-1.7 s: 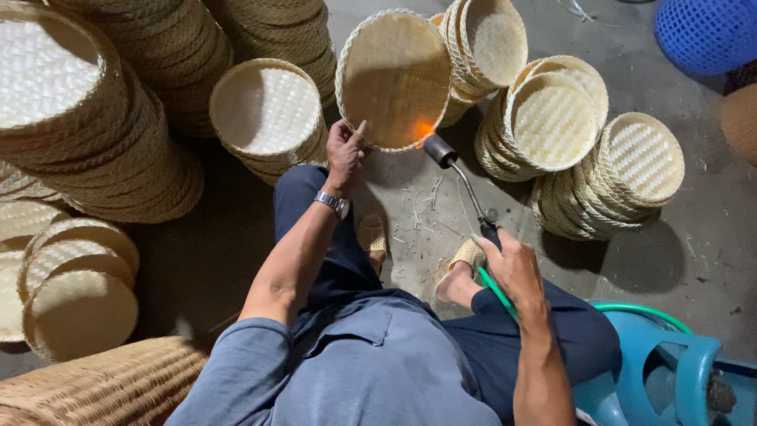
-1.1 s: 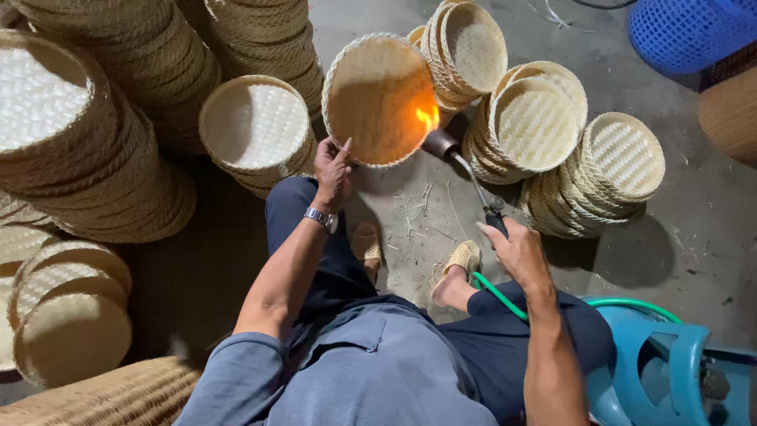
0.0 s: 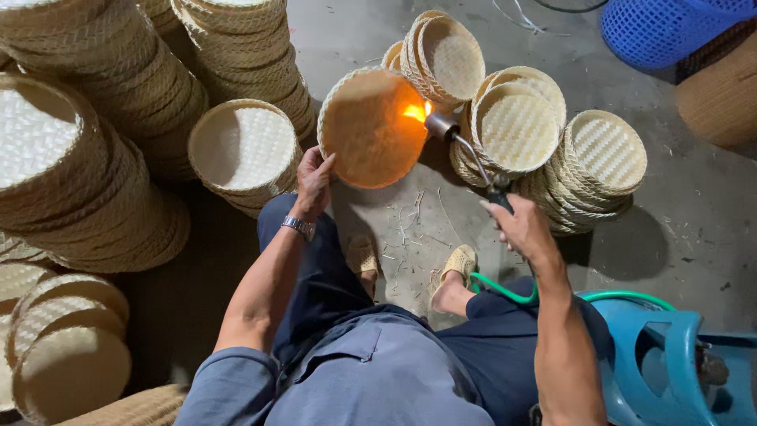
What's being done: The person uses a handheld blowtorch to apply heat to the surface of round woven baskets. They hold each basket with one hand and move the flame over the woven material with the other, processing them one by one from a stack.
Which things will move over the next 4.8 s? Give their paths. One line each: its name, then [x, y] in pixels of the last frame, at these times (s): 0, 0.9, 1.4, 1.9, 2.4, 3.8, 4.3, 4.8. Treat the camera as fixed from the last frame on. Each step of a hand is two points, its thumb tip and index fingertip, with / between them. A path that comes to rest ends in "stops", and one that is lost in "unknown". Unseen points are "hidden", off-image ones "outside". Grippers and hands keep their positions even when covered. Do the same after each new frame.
gas blowtorch with green hose: [472, 155] [459, 172] [459, 155] [457, 145] [455, 136] [415, 165] [448, 142] [466, 151]
round woven basket tray: [373, 128] [390, 145] [381, 185] [372, 212] [381, 160] [362, 134] [356, 128] [345, 111]
left hand: [332, 155]/[331, 146] [351, 156]/[351, 151] [364, 191]/[365, 170] [385, 214]/[382, 214] [353, 149]/[355, 149] [324, 144]/[335, 140] [302, 146]/[310, 136] [287, 141]/[300, 129]
right hand: [487, 205]/[495, 218] [468, 215]/[479, 227] [475, 213]/[478, 227] unknown

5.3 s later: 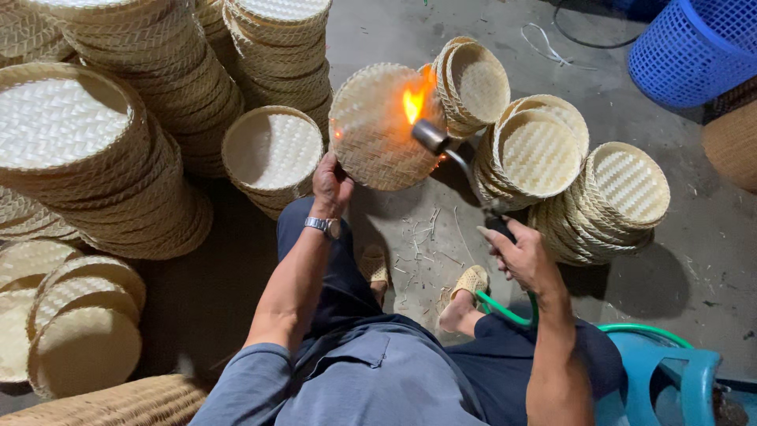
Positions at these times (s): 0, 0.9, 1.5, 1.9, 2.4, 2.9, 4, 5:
gas blowtorch with green hose: [466, 172] [477, 202] [484, 201] [498, 172] [452, 200] [447, 217] [469, 214] [492, 198]
round woven basket tray: [386, 127] [378, 113] [399, 134] [416, 164] [402, 159] [394, 159] [395, 154] [370, 145]
left hand: [332, 149]/[344, 140] [326, 143]/[337, 131] [343, 140]/[353, 137] [366, 156]/[376, 154] [371, 151]/[381, 143] [366, 145]/[376, 139] [369, 140]/[381, 129] [387, 136]/[384, 128]
right hand: [487, 234]/[486, 235] [493, 262]/[495, 276] [495, 253]/[501, 268] [512, 232]/[517, 245] [486, 255]/[495, 260] [491, 266]/[489, 272] [499, 260]/[509, 276] [513, 248]/[520, 266]

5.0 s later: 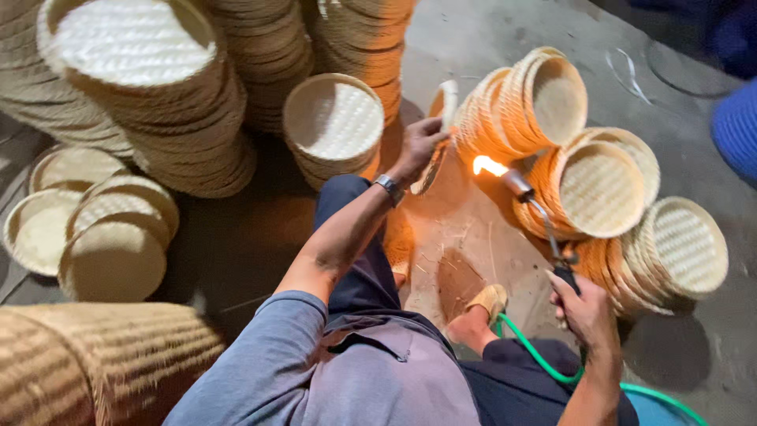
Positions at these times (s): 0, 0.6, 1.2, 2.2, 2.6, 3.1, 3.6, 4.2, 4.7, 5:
gas blowtorch with green hose: [544, 220] [556, 219] [565, 209] [719, 157] [713, 98] [689, 116] [703, 149] [709, 214] [633, 224] [630, 193]
round woven basket tray: [435, 136] [336, 103] [330, 113] [321, 117] stops
left hand: [449, 130]/[447, 121] [344, 144]/[352, 146] [342, 160]/[346, 147] [351, 290]/[345, 282] [378, 260]/[372, 255] [391, 240]/[385, 240] [389, 245]/[383, 247] [353, 201]/[350, 206] [515, 135]/[536, 107] [549, 131]/[560, 114]
right hand: [553, 277]/[554, 296] [556, 279]/[556, 295] [563, 277]/[559, 290] [653, 224]/[643, 236] [670, 170]/[659, 183] [649, 176]/[642, 190] [644, 208]/[633, 221] [637, 256]/[630, 262] [613, 254]/[611, 270] [613, 228]/[610, 243]

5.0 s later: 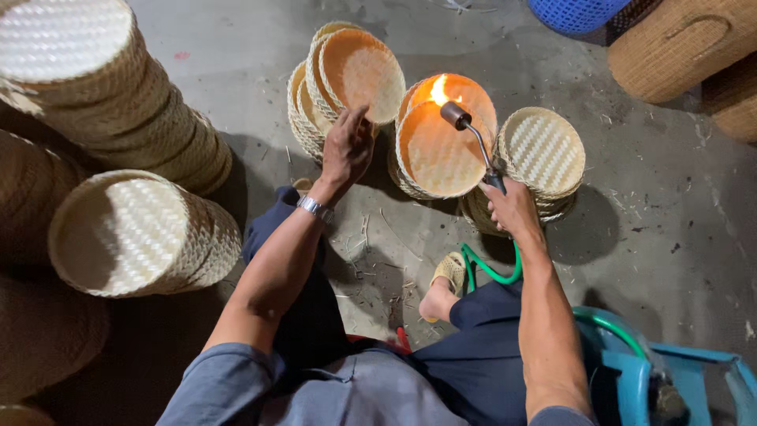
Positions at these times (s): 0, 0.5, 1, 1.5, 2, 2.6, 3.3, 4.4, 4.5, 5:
gas blowtorch with green hose: [480, 142] [515, 160] [527, 195] [523, 193] [505, 192] [521, 201] [526, 147] [451, 143] [449, 142] [450, 189]
left hand: [370, 126]/[367, 106] [373, 118]/[371, 98] [368, 119]/[367, 99] [366, 117]/[365, 98] [362, 109]/[359, 94] [361, 111]/[357, 97] stops
right hand: [483, 185]/[488, 198] [522, 202]/[526, 212] [542, 233]/[555, 247] [535, 228]/[553, 240] [524, 229]/[543, 243] [543, 238]/[560, 252] [539, 180]/[544, 195] [470, 182]/[485, 179] [467, 181]/[483, 177] [472, 225]/[484, 214]

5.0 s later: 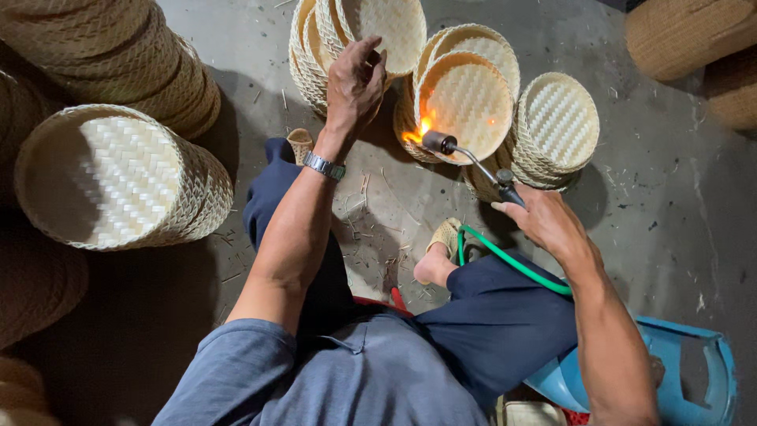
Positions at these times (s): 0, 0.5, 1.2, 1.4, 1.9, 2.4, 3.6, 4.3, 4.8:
gas blowtorch with green hose: [477, 162] [493, 176] [531, 184] [533, 179] [499, 106] [576, 105] [478, 91] [514, 91] [510, 101]
round woven basket tray: [465, 106] [465, 106] [465, 106] [465, 106] [465, 106] [449, 124] [408, 33] [382, 36] [383, 23]
left hand: [383, 56]/[378, 38] [381, 57]/[378, 41] [390, 96]/[394, 69] [400, 123]/[406, 82] [417, 167]/[427, 153] [394, 136]/[402, 127] [333, 32]/[341, 35] [331, 25]/[335, 22] [298, 19]/[316, 16]
right hand: [498, 205]/[510, 194] [517, 218]/[533, 215] [545, 219]/[561, 230] [551, 212]/[565, 224] [509, 155]/[517, 168] [548, 170]/[541, 176] [485, 174]/[482, 182] [528, 169]/[525, 184] [517, 183]/[513, 200]

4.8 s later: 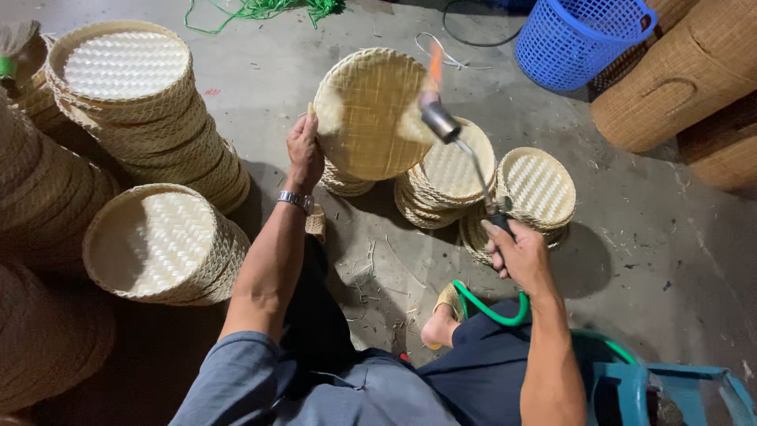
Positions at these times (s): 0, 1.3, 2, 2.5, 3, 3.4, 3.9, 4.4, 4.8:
gas blowtorch with green hose: [474, 163] [525, 152] [452, 179] [454, 193] [425, 223] [456, 189] [465, 180] [431, 222] [462, 179]
round woven basket tray: [374, 114] [423, 200] [440, 255] [402, 150] [345, 105] [348, 103] [354, 115] [360, 127] [373, 154]
left hand: [309, 115]/[323, 112] [347, 198]/[363, 185] [401, 227]/[404, 217] [350, 150]/[357, 145] [292, 126]/[300, 123] [289, 125]/[293, 118] [285, 122]/[296, 115] [298, 121]/[308, 113] [331, 137]/[338, 132]
right hand: [490, 227]/[489, 243] [496, 217]/[499, 218] [462, 247]/[470, 243] [477, 253]/[478, 261] [457, 279]/[463, 282] [473, 248]/[474, 262] [481, 244]/[481, 263] [461, 271]/[464, 287] [485, 243]/[485, 264]

